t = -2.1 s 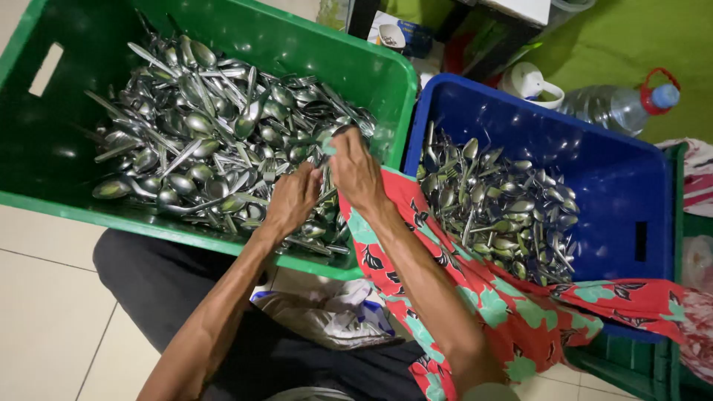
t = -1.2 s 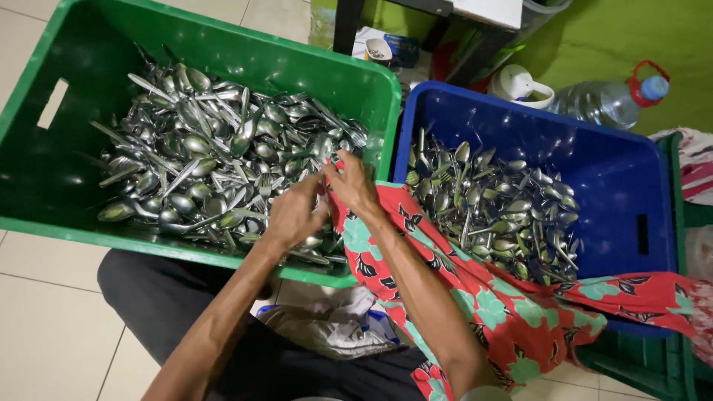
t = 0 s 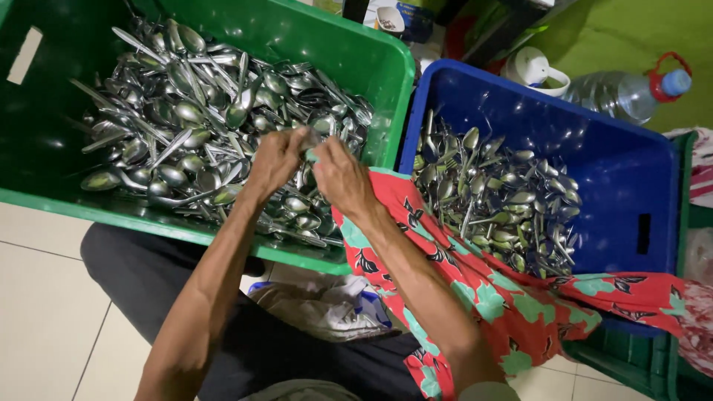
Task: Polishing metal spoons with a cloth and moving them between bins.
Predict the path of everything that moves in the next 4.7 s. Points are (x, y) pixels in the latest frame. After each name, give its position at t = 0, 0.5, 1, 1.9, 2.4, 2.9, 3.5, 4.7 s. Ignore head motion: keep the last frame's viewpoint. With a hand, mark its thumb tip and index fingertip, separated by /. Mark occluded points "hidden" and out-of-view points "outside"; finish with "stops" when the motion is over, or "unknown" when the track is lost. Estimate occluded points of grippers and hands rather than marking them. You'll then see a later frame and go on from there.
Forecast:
metal spoon: (310, 143) (321, 140) (290, 146) (373, 94) (300, 123) (302, 151) (306, 163) (303, 145)
left hand: (307, 127)/(306, 164) (317, 142)/(328, 148) (274, 111)/(287, 105) (377, 194)/(352, 177) (316, 124)/(312, 121) (300, 162)/(303, 171) (306, 168)/(308, 186) (288, 147)/(298, 152)
right hand: (319, 160)/(316, 154) (330, 135)/(334, 130) (306, 176)/(302, 168) (360, 123)/(371, 117) (310, 148)/(314, 132) (311, 158)/(295, 148) (335, 138)/(323, 121) (332, 150)/(321, 136)

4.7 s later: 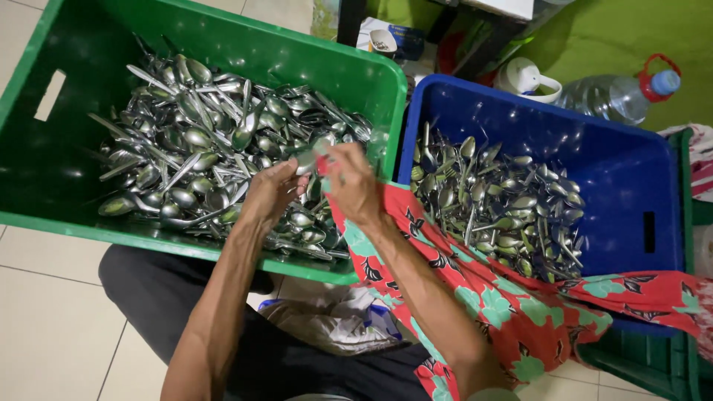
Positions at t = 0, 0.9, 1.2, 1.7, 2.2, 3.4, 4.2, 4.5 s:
metal spoon: (308, 160) (294, 167) (291, 181) (291, 155) (310, 164) (313, 152) (310, 174) (314, 180)
left hand: (294, 163)/(303, 168) (267, 166)/(275, 174) (268, 153)/(273, 163) (269, 133)/(266, 149) (285, 136)/(291, 131) (287, 127)/(319, 114) (292, 137)/(316, 154) (293, 133)/(323, 138)
right hand: (335, 163)/(324, 151) (347, 140)/(349, 133) (339, 143)/(350, 143) (309, 178)/(301, 151) (319, 168)/(331, 165) (312, 161)/(319, 155) (312, 160)/(320, 153) (324, 176)/(308, 165)

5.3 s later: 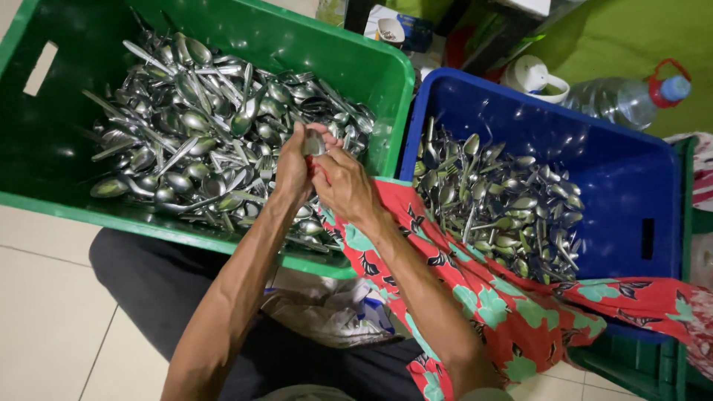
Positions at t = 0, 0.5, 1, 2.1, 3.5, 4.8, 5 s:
metal spoon: (313, 159) (302, 155) (314, 162) (311, 161) (280, 118) hidden hidden
metal spoon: hidden hidden hidden hidden hidden (288, 141) (304, 134)
left hand: (295, 123)/(324, 129) (292, 125)/(309, 118) (313, 139)/(322, 128) (309, 145)/(310, 137) (244, 101)/(230, 96) (282, 144)/(279, 161) (298, 144)/(296, 169)
right hand: (316, 169)/(312, 163) (338, 167)/(327, 167) (328, 154)/(322, 144) (318, 174)/(308, 171) (319, 202)/(321, 206) (320, 186)/(319, 186) (354, 137)/(351, 125)

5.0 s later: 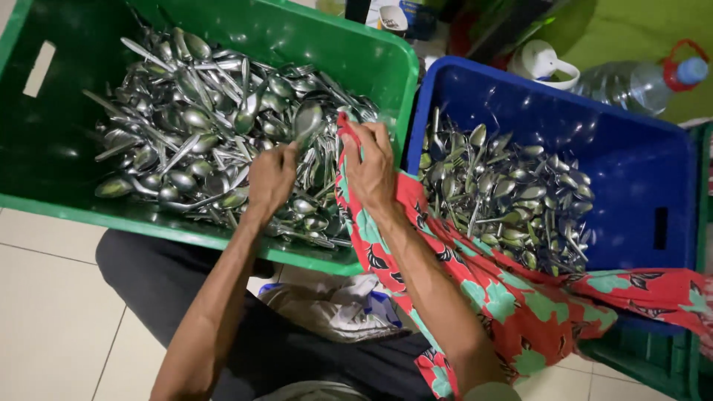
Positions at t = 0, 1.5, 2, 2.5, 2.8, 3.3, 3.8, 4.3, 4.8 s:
metal spoon: (299, 136) (323, 163) (326, 163) (324, 159) (312, 148) (312, 152) (315, 162) (336, 155) (330, 158)
left hand: (293, 145)/(292, 171) (315, 172)/(310, 190) (316, 172)/(313, 192) (313, 171)/(320, 189) (295, 155)/(314, 170) (300, 155)/(310, 166) (315, 167)/(311, 176) (323, 178)/(333, 161) (330, 130)/(337, 127)
right hand: (348, 137)/(345, 125) (333, 149)/(338, 147) (338, 146)/(344, 145) (345, 138)/(346, 138) (358, 132)/(358, 118) (326, 147)/(320, 131) (320, 149)/(316, 145) (361, 127)/(350, 131) (328, 148)/(330, 163)

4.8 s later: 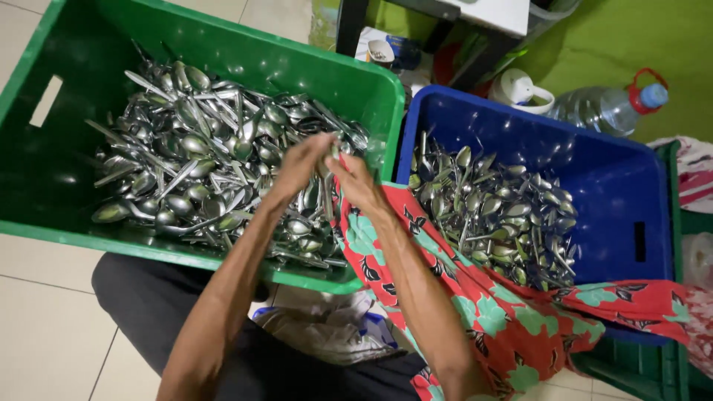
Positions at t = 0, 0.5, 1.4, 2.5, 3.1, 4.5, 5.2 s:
metal spoon: (329, 169) (314, 170) (322, 175) (318, 182) (310, 193) (300, 169) (283, 170)
left hand: (329, 143)/(335, 139) (305, 121)/(327, 122) (294, 119)/(323, 122) (321, 132)/(349, 132) (294, 139)/(314, 126) (287, 133)/(307, 140) (227, 119)/(257, 123)
right hand: (327, 160)/(329, 174) (334, 157)/(332, 141) (327, 161)/(320, 162) (320, 162)/(315, 150) (304, 172)/(302, 156) (305, 186)/(301, 182) (305, 187)/(308, 209)

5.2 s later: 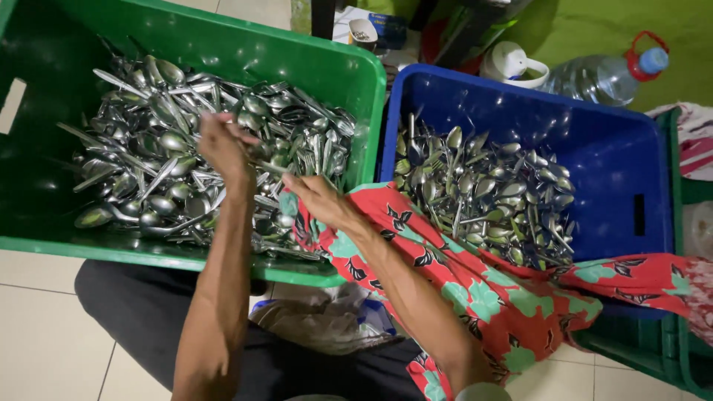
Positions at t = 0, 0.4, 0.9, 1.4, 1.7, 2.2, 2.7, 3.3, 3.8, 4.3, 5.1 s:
red floral cloth: (463, 284) (463, 290) (456, 292) (451, 295) (468, 292) (469, 291) (480, 288) (467, 291) stops
metal spoon: (265, 165) (477, 192) hidden hidden hidden hidden hidden hidden hidden hidden hidden
metal spoon: hidden hidden hidden hidden hidden hidden (262, 138) (301, 144) (308, 155) (307, 162) (311, 149)
left hand: (207, 114)/(240, 117) (550, 15)/(533, 9) unknown
right hand: (292, 181)/(297, 203) (291, 205)/(300, 217) (289, 202)/(297, 212) (337, 155)/(335, 134) (389, 132)/(405, 121) (377, 143)/(386, 126) (376, 139)/(379, 121) (340, 128)/(341, 115) (332, 132)/(333, 131) (326, 144)/(325, 141) (358, 121)/(359, 106)

